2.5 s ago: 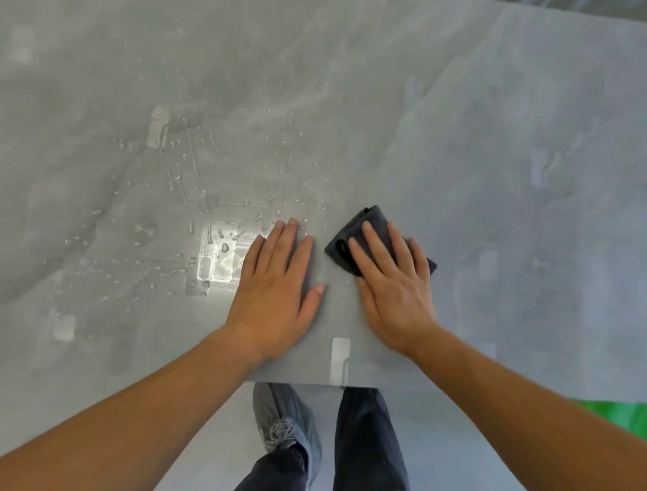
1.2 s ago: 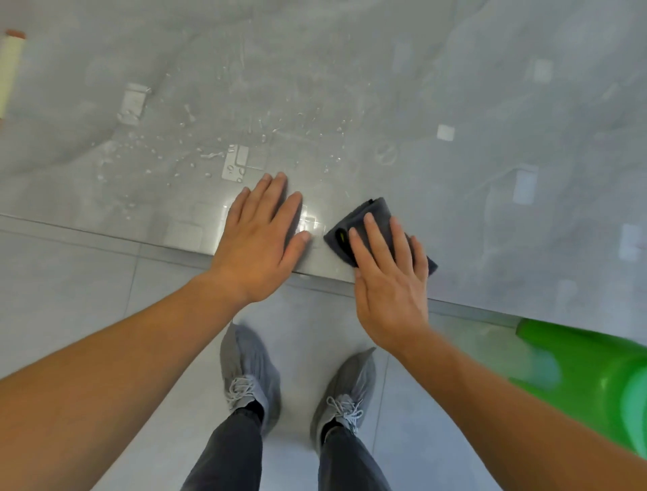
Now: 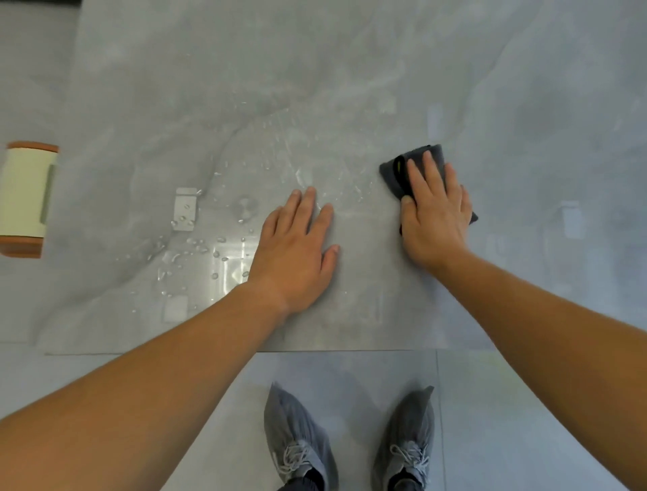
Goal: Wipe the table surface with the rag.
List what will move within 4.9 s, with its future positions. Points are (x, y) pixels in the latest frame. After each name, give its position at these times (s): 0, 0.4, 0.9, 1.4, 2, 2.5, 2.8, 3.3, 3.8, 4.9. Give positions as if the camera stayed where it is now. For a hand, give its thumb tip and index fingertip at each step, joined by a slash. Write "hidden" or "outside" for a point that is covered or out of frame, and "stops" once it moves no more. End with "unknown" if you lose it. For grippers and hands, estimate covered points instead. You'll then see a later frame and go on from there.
dark gray folded rag: (425, 187) (415, 183) (426, 103) (431, 49) (399, 20) (386, 14) outside (352, 24) (366, 59) (391, 104)
left hand: (334, 238)/(327, 198) (339, 215)/(331, 174) (353, 127)/(337, 87) (355, 76)/(334, 48) (351, 68)/(332, 48) (349, 64)/(332, 46) (345, 66)/(331, 45) (329, 90)/(313, 70) (327, 98)/(310, 72) (332, 174)/(318, 143)
right hand: (410, 199)/(414, 164) (401, 198)/(400, 163) (412, 121)/(412, 88) (414, 67)/(413, 35) (388, 42)/(380, 16) (378, 36)/(365, 13) outside (344, 48)/(332, 23) (358, 87)/(345, 60) (376, 124)/(376, 92)

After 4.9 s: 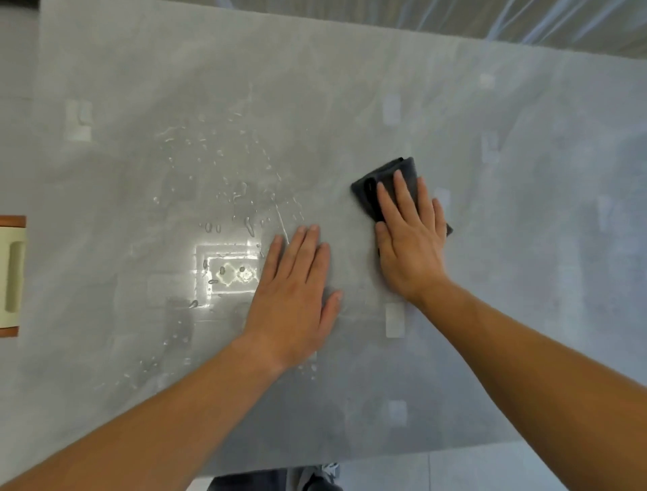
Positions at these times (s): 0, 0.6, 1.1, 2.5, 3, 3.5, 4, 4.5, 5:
dark gray folded rag: (398, 200) (377, 308) (369, 385) (321, 337) (324, 263) (308, 251) (301, 201) (286, 118) (234, 65)
left hand: (338, 288)/(321, 243) (321, 367)/(298, 312) (290, 397)/(267, 341) (257, 401)/(247, 342) (249, 293)/(232, 240) (249, 284)/(230, 232) (225, 206)/(208, 163) (214, 158)/(199, 115) (209, 157)/(197, 114)
right hand: (382, 221)/(382, 184) (364, 339)/(356, 299) (358, 416)/(348, 375) (306, 359)/(305, 317) (311, 288)/(308, 246) (300, 280)/(287, 240) (289, 229)/(282, 192) (274, 149)/(268, 111) (229, 99)/(216, 64)

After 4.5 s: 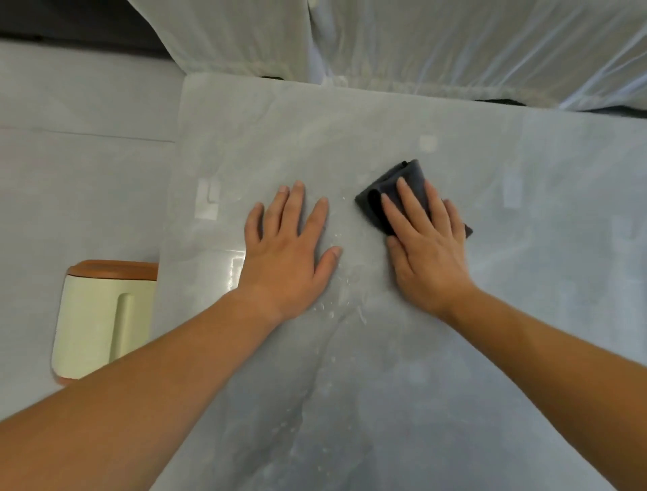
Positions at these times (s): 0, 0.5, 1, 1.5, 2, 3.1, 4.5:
dark gray folded rag: (408, 203) (359, 148) (360, 176) (417, 198) (416, 258) (369, 470) (349, 435)
left hand: (335, 244)/(320, 196) (331, 242)/(318, 195) (319, 252)/(295, 206) (325, 324)/(301, 275) (329, 385)/(303, 333) outside/(260, 422) outside/(240, 416)
right hand: (393, 234)/(388, 193) (350, 181)/(338, 144) (366, 208)/(342, 177) (409, 228)/(395, 190) (409, 287)/(397, 244) outside/(346, 456) (335, 471)/(327, 417)

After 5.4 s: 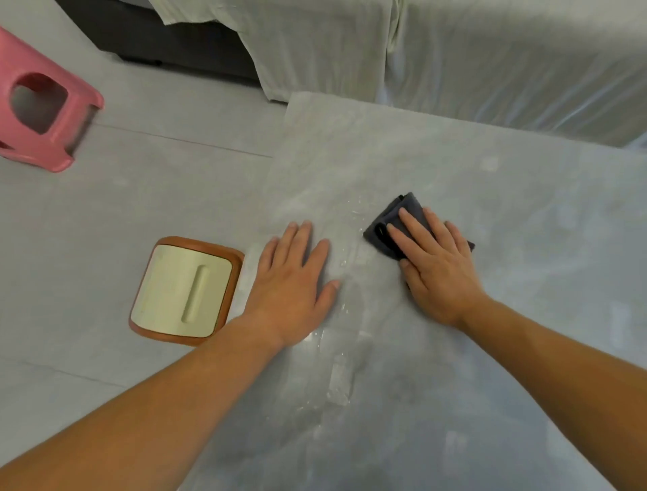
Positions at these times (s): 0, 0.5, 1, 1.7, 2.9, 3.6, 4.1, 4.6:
dark gray folded rag: (413, 232) (384, 154) (326, 108) (352, 162) (299, 188) (365, 260) (383, 304) (374, 289)
left hand: (336, 274)/(325, 234) (339, 243)/(326, 197) (338, 242)/(325, 200) (329, 258)/(320, 223) (315, 296)/(307, 254) (319, 328)/(304, 285) (314, 342)/(304, 296) (298, 371)/(291, 323)
right hand: (406, 260)/(391, 228) (376, 178)/(366, 150) (323, 129)/(309, 103) (359, 187)/(338, 162) (310, 209)/(282, 191) (372, 291)/(347, 263) (375, 334)/(365, 299) (366, 315)/(355, 281)

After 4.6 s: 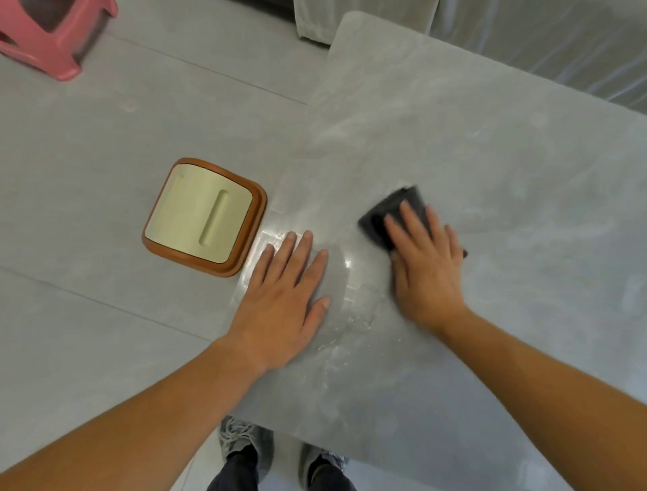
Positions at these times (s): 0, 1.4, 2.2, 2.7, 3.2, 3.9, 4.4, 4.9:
dark gray folded rag: (408, 226) (420, 244) (375, 284) (322, 202) (309, 244) (393, 339) (384, 400) (323, 318)
left hand: (325, 293)/(320, 249) (323, 324)/(315, 275) (288, 363)/(282, 312) (275, 379)/(279, 326) (264, 393)/(268, 338) (273, 421)/(269, 360) (274, 421)/(269, 360) (239, 418)/(233, 357)
right hand: (397, 251)/(389, 216) (412, 268)/(406, 231) (362, 309)/(358, 267) (311, 226)/(306, 188) (303, 275)/(291, 237) (385, 368)/(377, 324) (369, 428)/(374, 381) (303, 342)/(311, 298)

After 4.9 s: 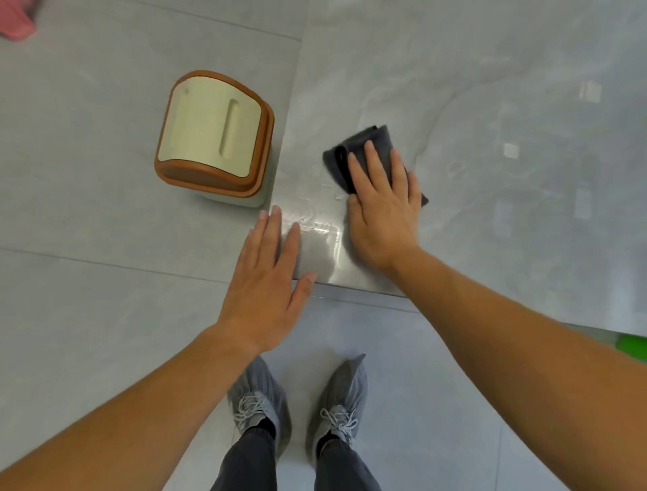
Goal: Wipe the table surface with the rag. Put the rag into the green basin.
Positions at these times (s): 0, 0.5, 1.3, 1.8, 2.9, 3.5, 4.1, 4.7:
dark gray folded rag: (371, 168) (330, 156) (458, 259) (458, 264) outside outside outside outside
left hand: (310, 271)/(291, 222) (286, 233)/(270, 210) (306, 244)/(267, 210) (439, 265)/(417, 238) outside outside outside outside
right hand: (355, 194)/(355, 154) (321, 186)/(313, 147) (446, 285)/(447, 245) (475, 248)/(501, 230) outside outside outside outside

